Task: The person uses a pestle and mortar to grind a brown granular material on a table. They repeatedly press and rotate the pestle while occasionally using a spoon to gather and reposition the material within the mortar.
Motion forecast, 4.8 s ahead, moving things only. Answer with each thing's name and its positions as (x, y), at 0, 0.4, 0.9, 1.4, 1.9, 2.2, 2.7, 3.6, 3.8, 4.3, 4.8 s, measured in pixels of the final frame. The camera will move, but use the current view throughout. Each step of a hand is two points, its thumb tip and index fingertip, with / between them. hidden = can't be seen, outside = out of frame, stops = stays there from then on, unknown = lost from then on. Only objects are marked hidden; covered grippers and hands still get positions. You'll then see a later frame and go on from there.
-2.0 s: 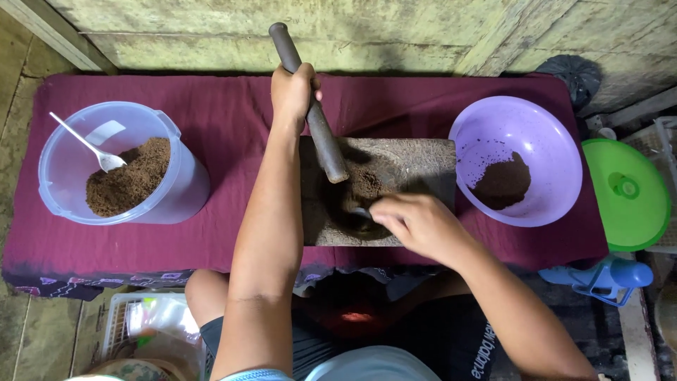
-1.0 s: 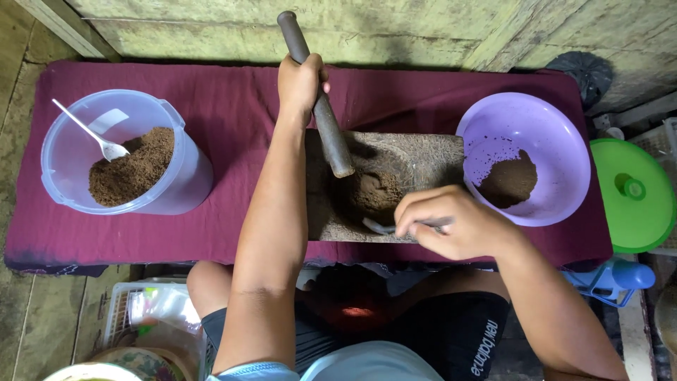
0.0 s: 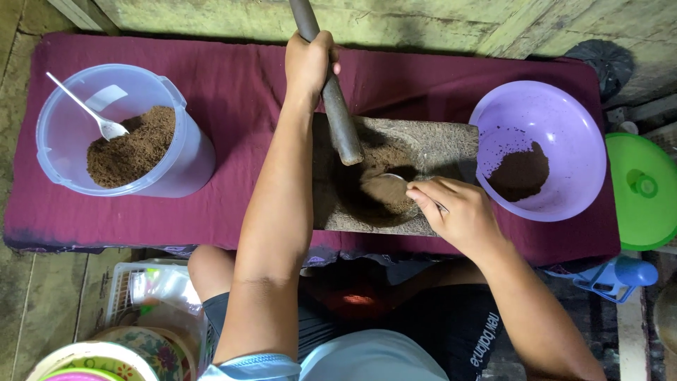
metal spoon: (415, 188) (418, 186) (412, 155) (414, 194) (414, 152) (412, 196) (412, 171) (408, 164) stops
right hand: (413, 193)/(412, 189) (422, 186)/(415, 182) (408, 158)/(402, 150) (417, 199)/(405, 201) (411, 155)/(400, 153) (415, 204)/(407, 198) (420, 175)/(407, 171) (409, 166)/(403, 164) stops

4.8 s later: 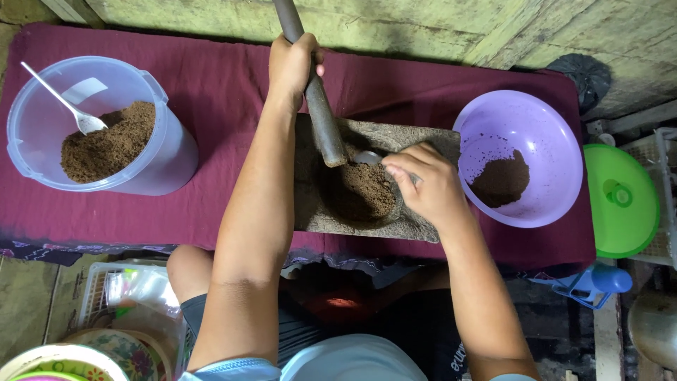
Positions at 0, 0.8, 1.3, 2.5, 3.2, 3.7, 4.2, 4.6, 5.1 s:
metal spoon: (389, 167) (417, 192) (383, 142) (395, 203) (404, 162) (396, 217) (385, 158) (397, 175) (396, 159)
right hand: (391, 166)/(386, 164) (404, 201)/(410, 194) (380, 140)/(373, 144) (395, 206)/(387, 212) (403, 158)/(400, 156) (396, 226)/(385, 216) (379, 164)/(373, 159) (398, 173)/(389, 174) (396, 158)/(385, 155)

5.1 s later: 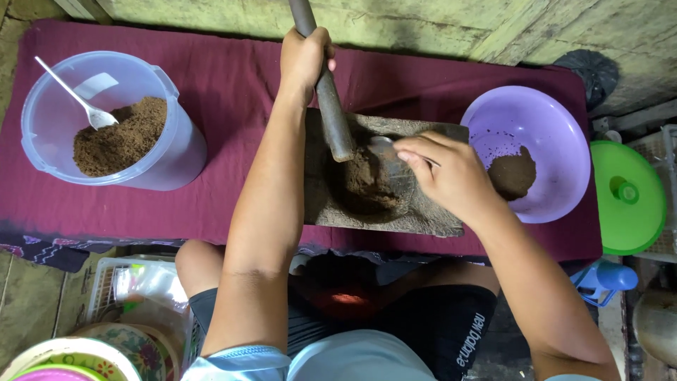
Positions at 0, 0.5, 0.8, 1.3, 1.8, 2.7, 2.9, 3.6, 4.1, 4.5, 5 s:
metal spoon: (406, 152) (399, 175) (371, 187) (388, 168) (422, 178) (403, 142) (418, 134) (396, 144) (368, 191) (381, 162) (394, 151)
right hand: (406, 152)/(395, 149) (395, 178)/(385, 184) (360, 192)/(353, 199) (380, 172)/(381, 176) (419, 175)/(417, 177) (401, 137)/(389, 144) (423, 129)/(410, 135) (394, 142)/(387, 143) (366, 199)/(356, 202) (376, 167)/(373, 159) (381, 158)/(374, 153)

